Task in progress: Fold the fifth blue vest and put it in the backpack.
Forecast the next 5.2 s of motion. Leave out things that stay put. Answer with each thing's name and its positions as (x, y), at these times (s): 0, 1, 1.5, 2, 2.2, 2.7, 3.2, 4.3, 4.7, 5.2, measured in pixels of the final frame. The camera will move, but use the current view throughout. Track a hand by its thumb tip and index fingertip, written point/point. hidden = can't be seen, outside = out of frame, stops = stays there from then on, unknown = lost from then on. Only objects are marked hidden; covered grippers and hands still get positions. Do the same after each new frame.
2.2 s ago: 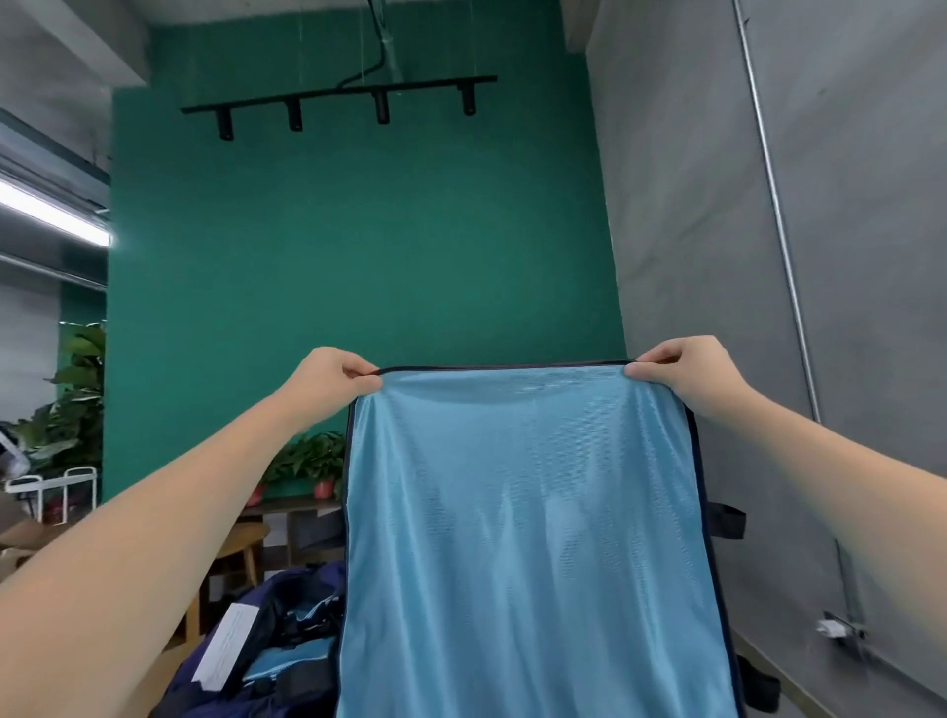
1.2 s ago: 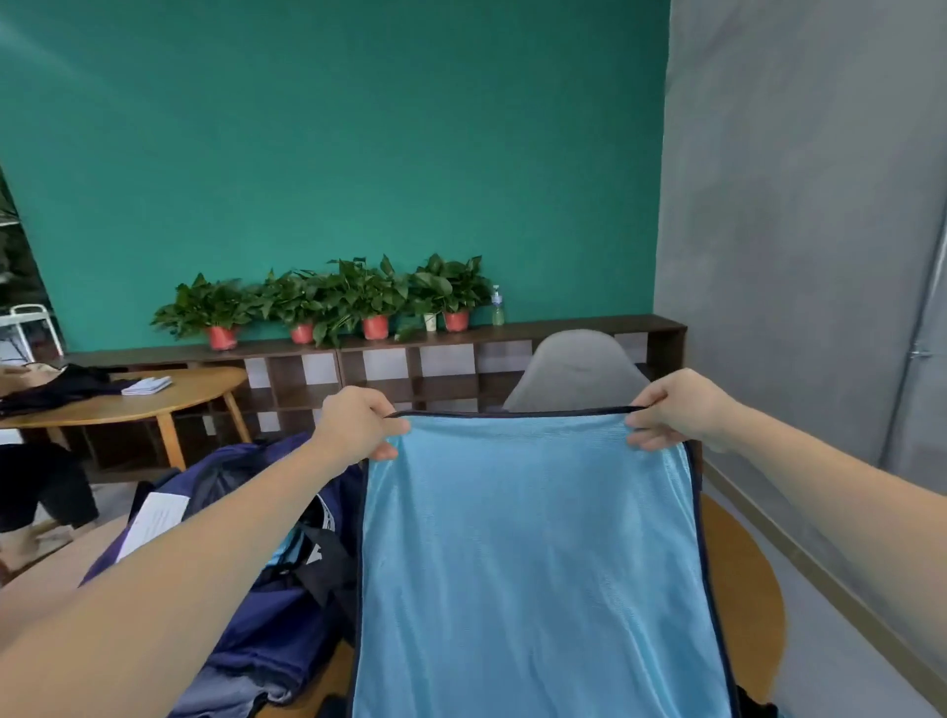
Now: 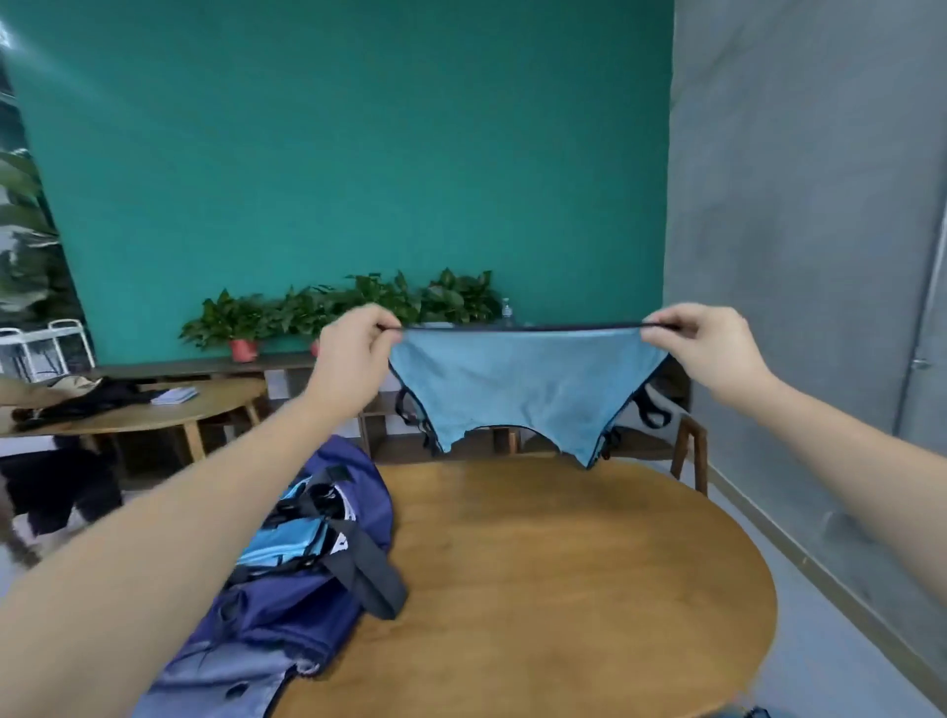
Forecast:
light blue vest with black trim: (521, 385) (572, 628) (552, 617) (549, 633) (544, 624) (544, 620) (550, 618) (560, 618) (560, 613) (559, 574)
left hand: (393, 333)/(397, 330) (439, 532)/(443, 542) (460, 543)/(467, 528) (451, 495)/(450, 489) (450, 490)/(451, 489) (437, 500)/(443, 492) (481, 561)/(475, 535) (452, 560)/(460, 552) (458, 554)/(456, 548) (459, 492)/(450, 494)
right hand: (643, 332)/(643, 326) (674, 547)/(683, 548) (593, 527)/(598, 521) (470, 512)/(477, 497) (470, 510)/(474, 498) (480, 510)/(485, 497) (597, 555)/(602, 538) (656, 564)/(656, 557) (658, 558)/(663, 557) (645, 490)/(650, 487)

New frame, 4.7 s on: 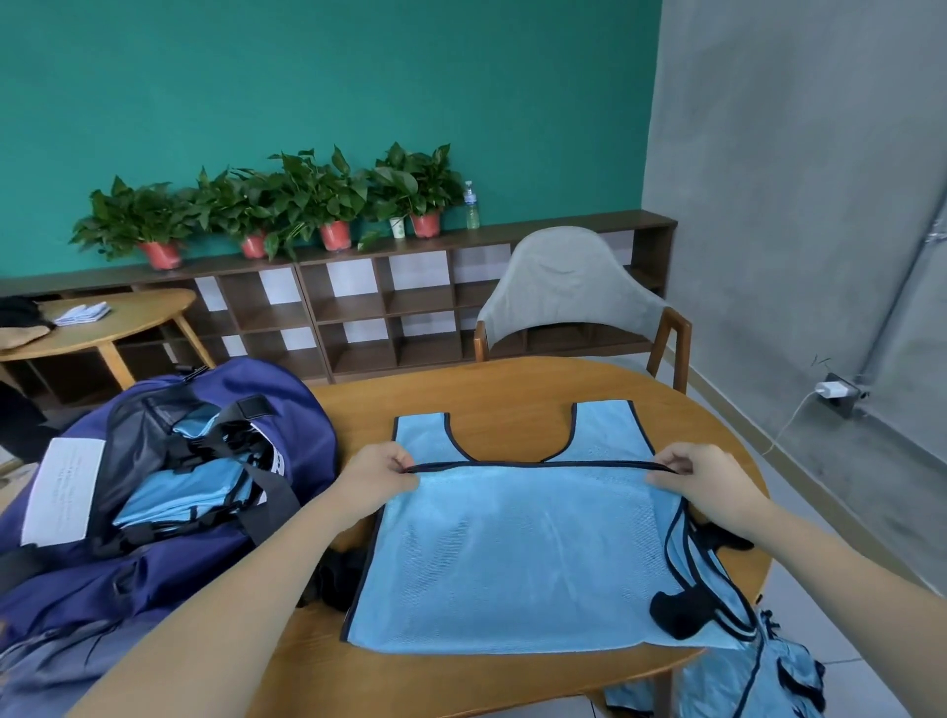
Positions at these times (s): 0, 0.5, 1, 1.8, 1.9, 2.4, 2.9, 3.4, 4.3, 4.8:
light blue vest with black trim: (533, 545) (531, 500) (528, 506) (524, 490) (526, 492) (540, 496) (519, 480) (514, 485) (523, 588) (524, 628)
left hand: (414, 487)/(410, 480) (412, 415)/(401, 419) (407, 413)/(404, 424) (480, 501)/(458, 471) (469, 503)/(441, 470) (442, 442)/(424, 424) (480, 438)/(456, 420) (472, 557)/(470, 553) outside/(433, 714) (403, 563)/(402, 560)
right hand: (645, 478)/(651, 477) (631, 401)/(636, 396) (628, 408)/(635, 408) (554, 509)/(556, 481) (607, 483)/(627, 454) (626, 465)/(677, 511) (578, 490)/(584, 456) (619, 572)/(608, 552) (669, 678)/(661, 660) (628, 527)/(628, 528)

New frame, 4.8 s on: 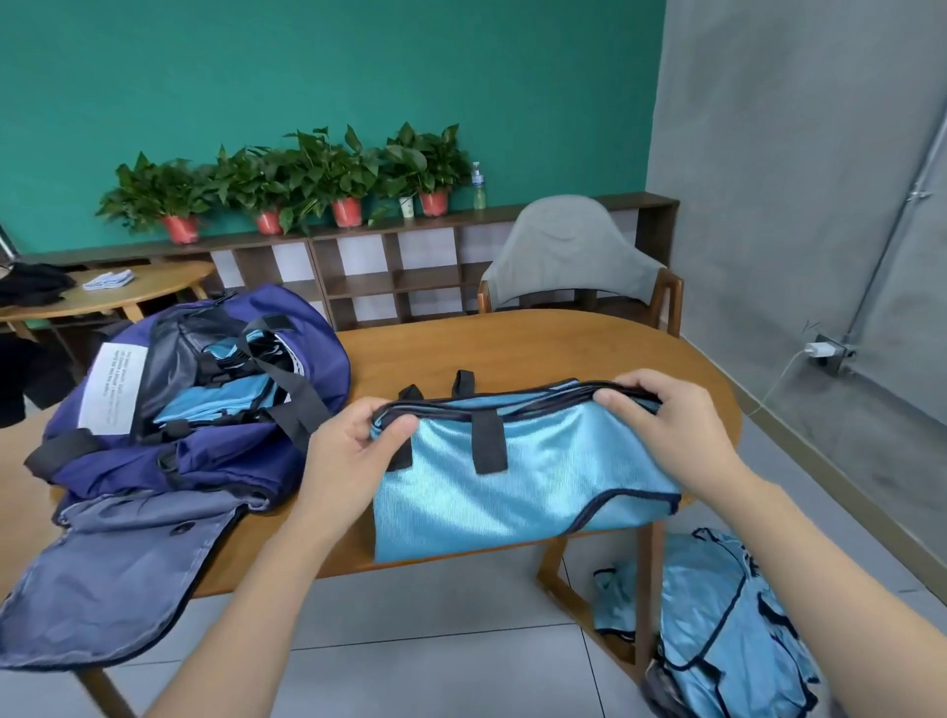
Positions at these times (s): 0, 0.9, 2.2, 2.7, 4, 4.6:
light blue vest with black trim: (511, 471) (511, 480) (501, 475) (502, 469) (520, 440) (521, 440)
left hand: (409, 419)/(408, 418) (407, 410)/(410, 410) (448, 427)/(447, 405) (527, 485)/(487, 434) (512, 470)/(501, 431) (512, 472)/(500, 431)
right hand: (601, 390)/(602, 393) (562, 398)/(567, 403) (490, 434)/(487, 420) (502, 421)/(492, 408) (516, 382)/(551, 356) (526, 381)/(555, 354)

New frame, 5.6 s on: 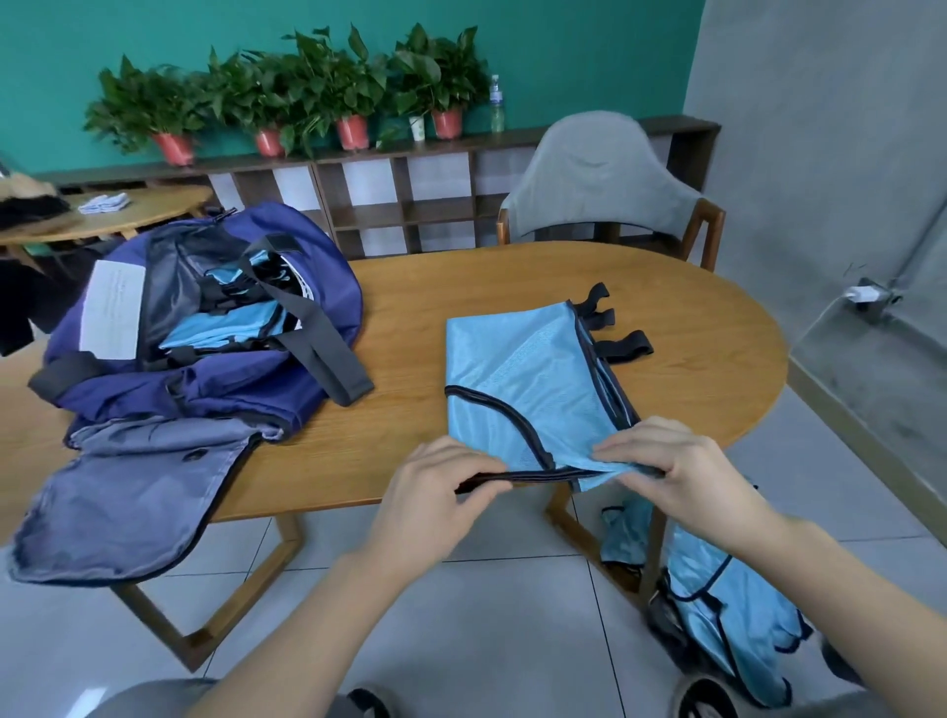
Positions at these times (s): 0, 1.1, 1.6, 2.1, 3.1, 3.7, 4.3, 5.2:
light blue vest with black trim: (530, 400) (540, 398) (538, 392) (533, 382) (533, 353) (537, 392) (519, 375) (529, 396)
left hand: (509, 479)/(504, 468) (457, 352)/(456, 346) (451, 367)/(491, 360) (467, 393)/(484, 389) (502, 372)/(500, 370) (495, 350)/(490, 359) (517, 365)/(497, 382) (503, 367)/(506, 353)
right hand: (609, 478)/(594, 454) (564, 345)/(563, 345) (551, 336)/(560, 311) (561, 379)/(574, 373) (566, 409)/(568, 389) (569, 354)/(575, 354) (571, 346)/(586, 334) (538, 389)/(529, 364)

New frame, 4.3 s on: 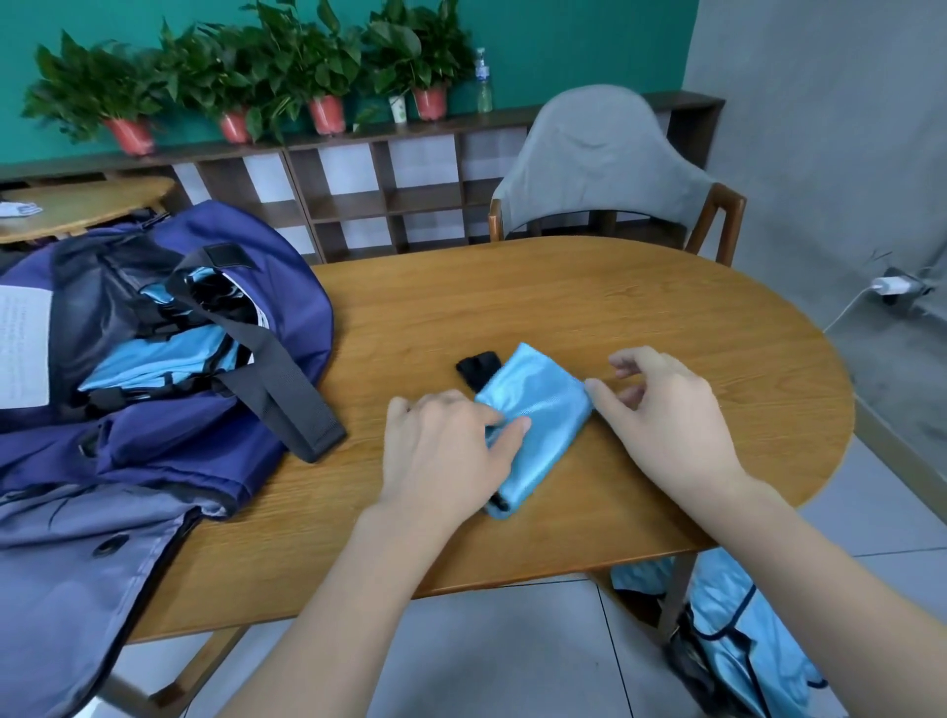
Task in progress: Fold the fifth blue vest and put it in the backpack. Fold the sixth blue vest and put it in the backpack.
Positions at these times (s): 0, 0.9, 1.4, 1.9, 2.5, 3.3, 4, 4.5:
light blue vest with black trim: (527, 422) (543, 458) (513, 459) (410, 459) (64, 398) (169, 344) (137, 343) (137, 343)
left hand: (524, 410)/(499, 428) (507, 420)/(512, 404) (462, 443)/(498, 433) (345, 460)/(389, 445) (21, 442)/(9, 400) (138, 359)/(144, 352) (140, 403)/(150, 378) (601, 569)/(604, 502)
right hand: (591, 382)/(608, 364) (553, 446)/(540, 410) (552, 445)/(541, 409) (464, 456)/(449, 443) (120, 396)/(127, 365) (175, 351)/(205, 335) (240, 419)/(251, 377) (662, 576)/(648, 548)

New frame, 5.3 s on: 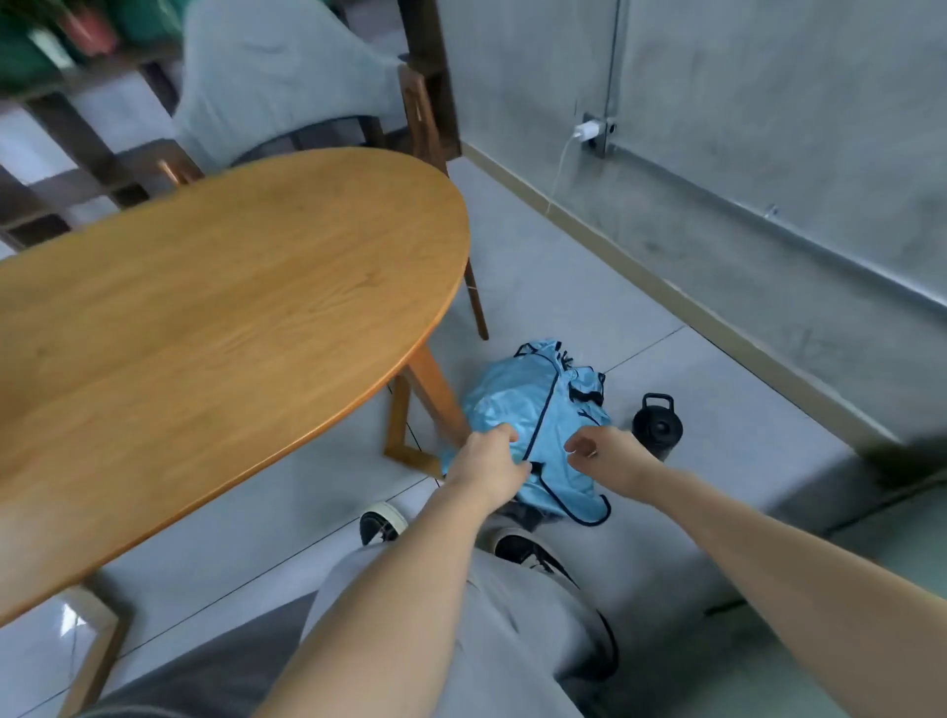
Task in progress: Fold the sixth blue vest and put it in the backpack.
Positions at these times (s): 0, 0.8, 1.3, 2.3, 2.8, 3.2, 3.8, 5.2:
light blue vest with black trim: (536, 415) (528, 409) (544, 414) (548, 303) outside hidden outside (183, 287)
left hand: (530, 460)/(517, 433) (522, 455)/(512, 439) (555, 389)/(536, 374) unknown
right hand: (574, 456)/(569, 452) (530, 449)/(528, 442) (564, 382)/(536, 374) unknown

